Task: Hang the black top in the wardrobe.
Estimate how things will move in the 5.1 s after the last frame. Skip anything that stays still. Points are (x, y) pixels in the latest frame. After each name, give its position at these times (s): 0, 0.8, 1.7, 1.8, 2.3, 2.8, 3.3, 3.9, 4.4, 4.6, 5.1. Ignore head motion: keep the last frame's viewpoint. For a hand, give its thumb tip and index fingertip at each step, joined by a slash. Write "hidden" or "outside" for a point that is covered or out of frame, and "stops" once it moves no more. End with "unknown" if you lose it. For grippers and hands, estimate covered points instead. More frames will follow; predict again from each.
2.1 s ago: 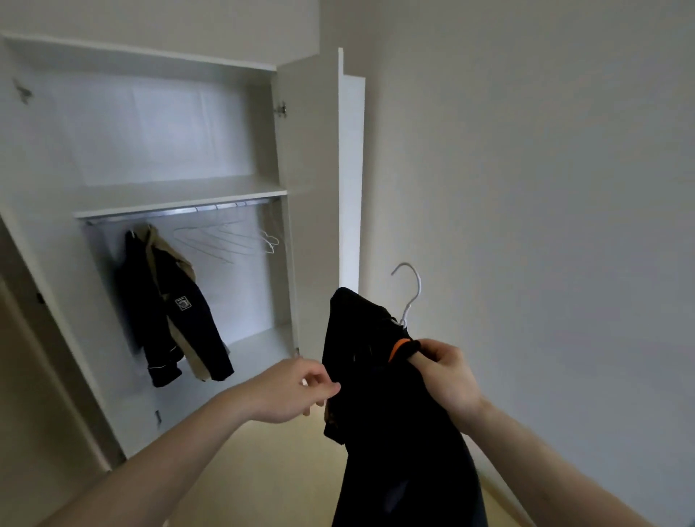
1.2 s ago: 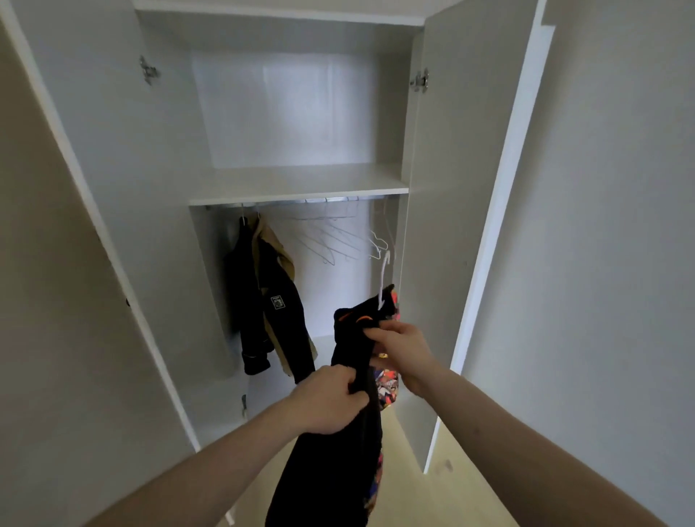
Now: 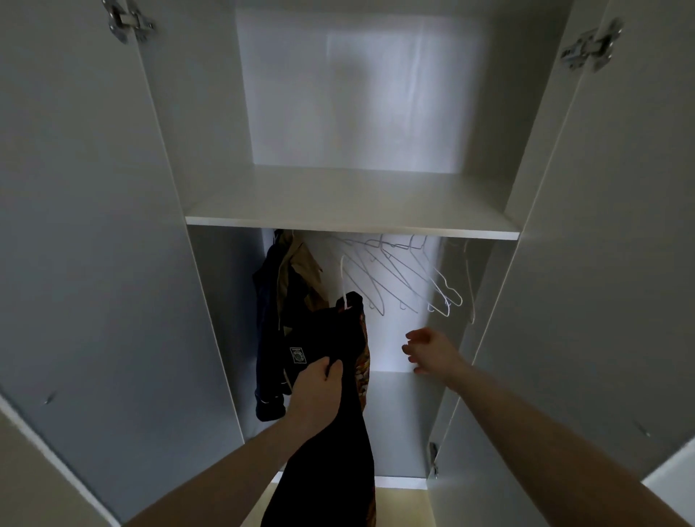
black top on a hanger: (331, 418) (364, 330) (328, 317) (324, 313) (318, 307) (310, 305) (339, 282) stops
white wire hanger: (364, 280) (364, 280) (364, 280) (364, 280) (347, 276) (343, 275) (342, 274) (368, 283) (381, 316) (390, 345) (451, 502)
left hand: (337, 361)/(331, 384) (343, 296)/(343, 313) (327, 274)/(328, 284) (326, 274)/(327, 285) (320, 264)/(321, 274) (327, 280)/(318, 287) (313, 270)/(313, 274) (328, 268)/(329, 272) (346, 321)/(348, 321) (347, 354)/(348, 349) (405, 446)/(428, 429)
right hand: (408, 353)/(408, 343) (382, 298)/(392, 287) (367, 290)/(373, 288) (364, 288)/(369, 289) (353, 283)/(356, 292) (339, 291)/(346, 298) (335, 289)/(338, 288) (377, 295)/(366, 295) (411, 347)/(400, 348) (430, 385)/(416, 384) outside

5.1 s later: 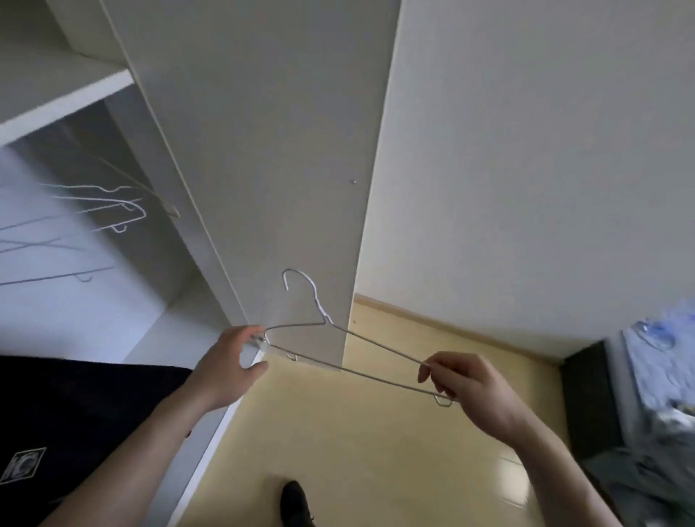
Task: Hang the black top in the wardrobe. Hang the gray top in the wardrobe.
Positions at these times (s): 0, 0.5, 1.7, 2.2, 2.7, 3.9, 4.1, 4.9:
gray collared shirt: (646, 484) (646, 484) (646, 484) (646, 484) outside outside outside outside
white wire hanger: (339, 346) outside outside outside outside outside outside outside
left hand: (265, 360)/(262, 328) (545, 430)/(552, 385) outside outside outside outside outside outside
right hand: (434, 366)/(424, 382) outside outside outside outside outside outside outside

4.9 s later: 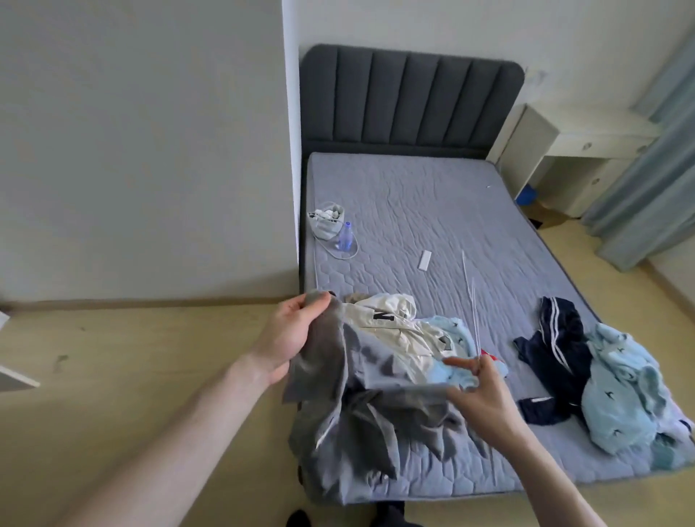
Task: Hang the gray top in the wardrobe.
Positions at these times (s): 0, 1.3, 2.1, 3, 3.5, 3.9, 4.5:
gray collared shirt: (358, 407) (370, 410) (337, 373) (324, 376) (341, 383) (324, 358) (308, 366)
white wire hanger: (476, 337) (369, 282) (402, 271) (351, 229) (332, 232) (382, 262) (371, 229)
left hand: (330, 297)/(341, 307) (341, 402)/(350, 392) (274, 305)/(263, 307) (256, 390)/(234, 374) (313, 387)/(318, 349) (277, 299)/(278, 281) (307, 328)/(292, 314)
right hand: (442, 389)/(456, 373) (408, 350)/(417, 344) (429, 347)/(440, 332) (380, 298)/(385, 285) (375, 302)/(380, 287) (408, 318)/(417, 307) (335, 261)/(364, 257)

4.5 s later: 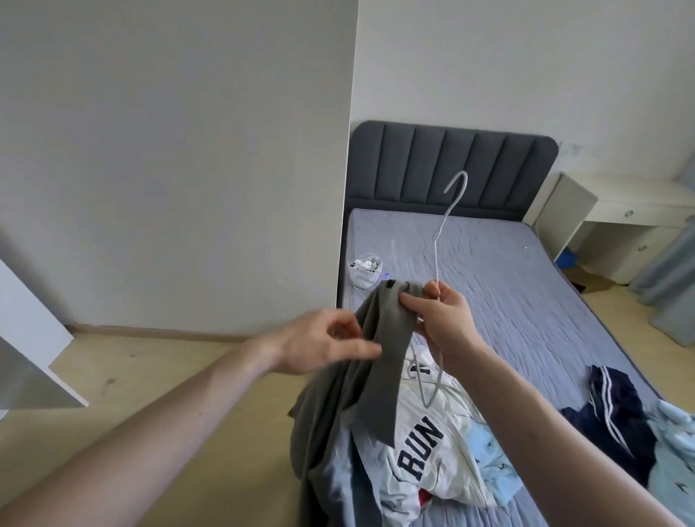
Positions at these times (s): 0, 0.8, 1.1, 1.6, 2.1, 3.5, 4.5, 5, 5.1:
gray collared shirt: (353, 407) (335, 367) (373, 395) (389, 399) (367, 390) (277, 368) (350, 339) (337, 344) (338, 343)
white wire hanger: (434, 277) (463, 280) (431, 255) (389, 235) (444, 271) (415, 298) (413, 272) stops
left hand: (382, 355)/(363, 345) (338, 294)/(336, 301) (346, 366)/(348, 357) (362, 344)/(364, 345) (322, 267)/(305, 297) (261, 199)/(258, 217) (355, 301)/(360, 306) (358, 217)/(347, 225) (360, 214)/(345, 224)
right hand: (400, 302)/(428, 300) (430, 294)/(451, 294) (437, 295)/(447, 285) (421, 292)/(427, 283) (473, 313)/(482, 313) (468, 295)/(455, 325) (455, 281)/(465, 323) (454, 281)/(466, 325) (470, 274)/(458, 302)

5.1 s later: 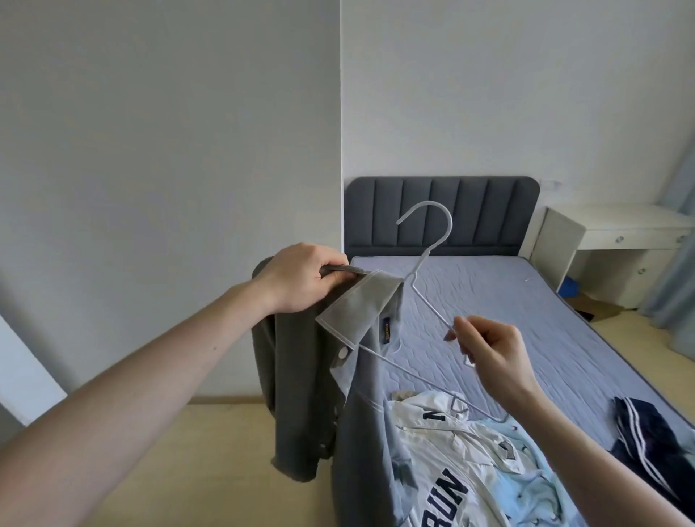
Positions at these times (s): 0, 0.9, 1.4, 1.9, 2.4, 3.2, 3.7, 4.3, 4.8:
gray collared shirt: (342, 391) (307, 378) (336, 377) (347, 352) (339, 361) (81, 415) outside outside outside
white wire hanger: (407, 321) (376, 277) (335, 306) (330, 243) (326, 269) outside outside outside outside
left hand: (352, 271)/(340, 281) (312, 231)/(302, 249) (281, 267)/(277, 272) (289, 242)/(285, 261) (274, 261)/(278, 259) outside outside outside outside
right hand: (455, 316)/(448, 343) (347, 361)/(344, 335) (443, 277)/(449, 279) (362, 350)/(354, 322) (407, 272)/(401, 260) (106, 340)/(140, 349) outside outside outside

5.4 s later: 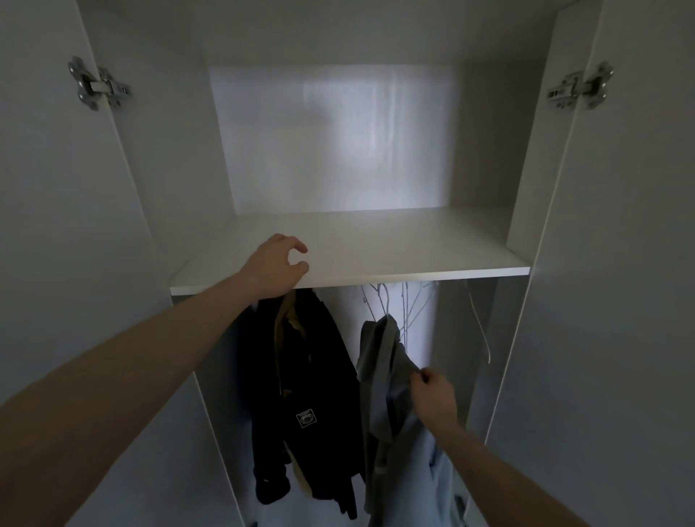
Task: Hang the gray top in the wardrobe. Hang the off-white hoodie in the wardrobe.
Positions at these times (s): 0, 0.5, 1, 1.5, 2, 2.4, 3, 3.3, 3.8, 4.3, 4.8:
gray collared shirt: (404, 435) (366, 392) (367, 382) (363, 391) stops
white wire hanger: hidden hidden hidden (364, 303) (364, 303) (364, 303) (375, 305) (374, 303) (363, 315) outside hidden
left hand: (305, 264)/(305, 251) (307, 269)/(300, 260) (308, 265)/(300, 252) (308, 266)/(300, 252) (309, 265)/(300, 253) (309, 266)/(300, 252) (309, 265)/(299, 251) (309, 266)/(299, 252) (308, 268)/(306, 264) (410, 511)/(423, 472) unknown
right hand: (419, 377)/(413, 390) (380, 338)/(377, 347) (369, 310)/(367, 319) (363, 323)/(360, 331) (367, 340)/(370, 340) (386, 330)/(393, 315) (385, 338)/(381, 341) (385, 340)/(376, 343) (405, 397)/(396, 407) outside unknown

